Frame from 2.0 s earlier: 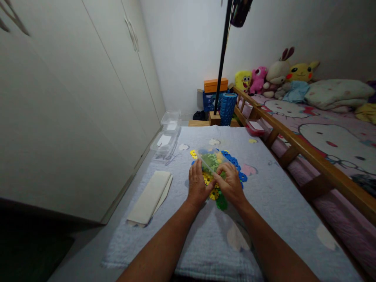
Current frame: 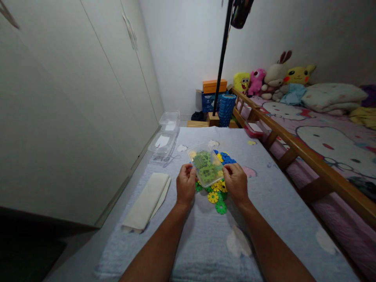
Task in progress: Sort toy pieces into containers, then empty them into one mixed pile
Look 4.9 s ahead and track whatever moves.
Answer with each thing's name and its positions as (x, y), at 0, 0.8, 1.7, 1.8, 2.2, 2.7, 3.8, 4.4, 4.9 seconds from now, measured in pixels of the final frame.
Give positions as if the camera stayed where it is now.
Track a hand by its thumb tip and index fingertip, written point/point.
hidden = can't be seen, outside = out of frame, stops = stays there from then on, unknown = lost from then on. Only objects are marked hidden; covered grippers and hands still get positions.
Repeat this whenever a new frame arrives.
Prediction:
clear plastic container: (207, 169) (209, 165) (206, 173) (206, 174) (206, 172) (207, 169) (210, 164) (205, 167) (201, 182)
clear plastic lid: (207, 166) (210, 161) (209, 166) (210, 166) (219, 157) hidden (233, 164) (212, 165) (216, 178)
bunch of light green toy pieces: (207, 168) (209, 165) (206, 176) (206, 176) (207, 175) (205, 173) (211, 165) (212, 161) (212, 161)
right hand: (225, 168)/(222, 171) (213, 175)/(212, 179) (217, 172)/(216, 177) (217, 171)/(216, 176) (222, 168)/(223, 170) unknown

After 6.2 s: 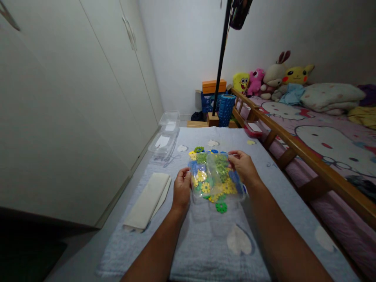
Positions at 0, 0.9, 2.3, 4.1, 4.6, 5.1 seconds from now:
clear plastic container: (204, 179) (204, 175) (202, 161) (162, 139) stops
clear plastic lid: (225, 175) (206, 169) (202, 158) (161, 134) stops
left hand: (191, 171)/(191, 171) (196, 175)/(191, 169) (192, 172)/(186, 175) (199, 157)/(199, 158) (195, 160)/(194, 159) (195, 160)/(195, 161)
right hand: (227, 157)/(229, 154) (208, 152)/(209, 154) (215, 168)/(216, 169) (240, 158)/(240, 156) (249, 145)/(247, 143) (249, 140)/(249, 138)

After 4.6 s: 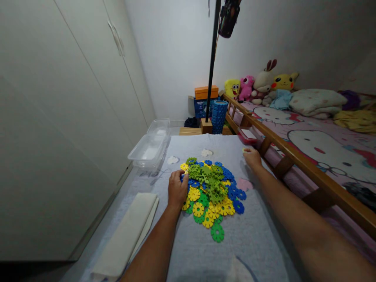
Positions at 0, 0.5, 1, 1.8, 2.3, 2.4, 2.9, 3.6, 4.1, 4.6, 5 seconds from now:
clear plastic container: (247, 138) (246, 138) (243, 145) (231, 166) (213, 179) (210, 180) (203, 187) (200, 189) (201, 193) (203, 190) (203, 189)
clear lid with white label: (248, 134) (247, 134) (244, 140) (233, 161) (215, 174) (212, 175) (204, 184) (200, 187) (200, 189) (202, 185) (204, 181)
bunch of red toy pieces: (247, 139) (244, 139) (240, 147) (229, 168) (210, 181) (207, 182) (201, 189) (197, 191) (200, 196) (203, 192) (203, 193)
left hand: (187, 175)/(186, 173) (187, 175)/(187, 176) (186, 174)/(187, 175) (183, 176)/(183, 174) (206, 189)/(208, 184) (206, 192)/(209, 186) (204, 191)/(202, 193) (204, 192)/(201, 197) (198, 189)/(197, 195) (199, 191)/(192, 194) (198, 190)/(193, 192)
right hand: (244, 154)/(243, 151) (244, 148)/(244, 145) (241, 157)/(239, 156) (239, 171)/(239, 173) (225, 182)/(225, 187) (219, 187)/(220, 191) (207, 196)/(210, 202) (208, 194)/(210, 203) (211, 188)/(214, 194) (208, 161)/(207, 163) (212, 159)/(210, 158)

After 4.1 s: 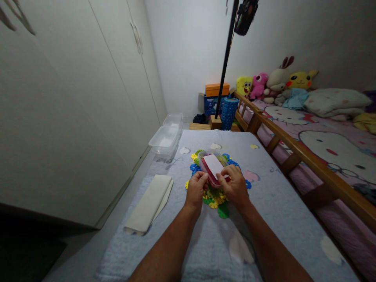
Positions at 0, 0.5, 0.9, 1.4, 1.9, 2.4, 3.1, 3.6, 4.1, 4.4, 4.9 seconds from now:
clear plastic container: (214, 170) (214, 171) (214, 170) (214, 171) (213, 171) (213, 171) (210, 171) (211, 170) (210, 153) (214, 152) (199, 150)
clear lid with white label: (214, 166) (214, 167) (214, 166) (216, 165) (215, 166) (219, 165) (231, 159) (243, 169) (242, 172) (243, 171) (248, 168)
bunch of red toy pieces: (213, 172) (214, 174) (214, 174) (212, 173) (212, 173) (211, 172) (209, 171) (211, 170) (210, 155) (218, 169) (212, 167)
left hand: (209, 173)/(206, 179) (209, 175)/(203, 178) (209, 174)/(203, 176) (205, 170)/(203, 175) (203, 170)/(202, 176) (205, 170)/(203, 175) (200, 169)/(198, 175) (205, 172)/(199, 171) (203, 163)/(205, 161) (209, 164)/(211, 165) (199, 159)/(193, 157)
right hand: (219, 173)/(223, 178) (217, 152)/(216, 154) (221, 150)/(219, 149) (226, 149)/(224, 148) (222, 157)/(224, 155) (227, 155)/(229, 155) (243, 156)/(246, 151) (252, 169)/(258, 167) (252, 171)/(256, 168) (252, 172)/(256, 168) (257, 168)/(261, 168)

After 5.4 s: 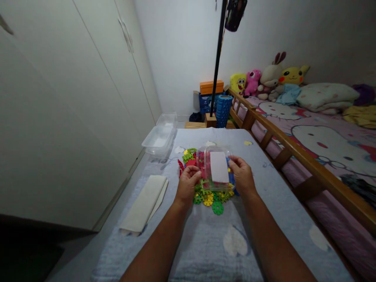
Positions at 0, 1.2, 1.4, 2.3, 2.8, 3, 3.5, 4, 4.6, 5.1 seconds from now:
clear plastic container: (210, 168) (206, 166) (207, 165) (205, 162) (205, 161) (207, 157) (191, 145) (188, 133) (186, 136) (185, 134)
clear lid with white label: (219, 167) (205, 164) (207, 162) (204, 159) (205, 158) (207, 154) (191, 142) (189, 130) (186, 132) (185, 131)
left hand: (202, 172)/(197, 171) (197, 171)/(192, 173) (200, 173)/(194, 175) (199, 174)/(192, 172) (200, 174)/(193, 173) (201, 173)/(194, 174) (185, 162)/(178, 164) (185, 138)/(179, 138) (178, 133)/(178, 135) (189, 135)/(187, 134)
right hand: (228, 161)/(228, 159) (219, 174)/(223, 174) (221, 172)/(225, 172) (217, 175)/(222, 172) (218, 174)/(223, 171) (218, 172)/(223, 170) (229, 167)/(232, 166) (240, 168)/(242, 167) (239, 169)/(240, 168) (239, 169)/(239, 168)

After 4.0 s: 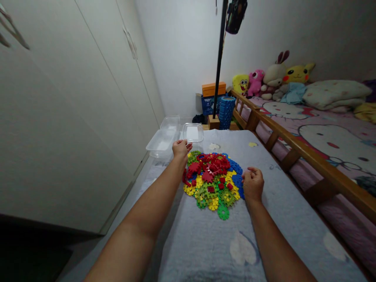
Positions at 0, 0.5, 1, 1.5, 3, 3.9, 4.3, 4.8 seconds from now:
bunch of red toy pieces: (211, 166) (211, 166) (211, 166) (211, 166) (211, 176) (206, 176) (211, 173) (211, 163)
left hand: (188, 140)/(183, 141) (182, 135)/(182, 137) (192, 137)/(190, 137) unknown
right hand: (245, 171)/(247, 169) (245, 171)/(246, 170) (244, 171)/(244, 171) (243, 172)/(244, 171) (214, 174)/(215, 163) (213, 170)/(215, 166) (215, 169)/(215, 162) (223, 158)/(221, 157)

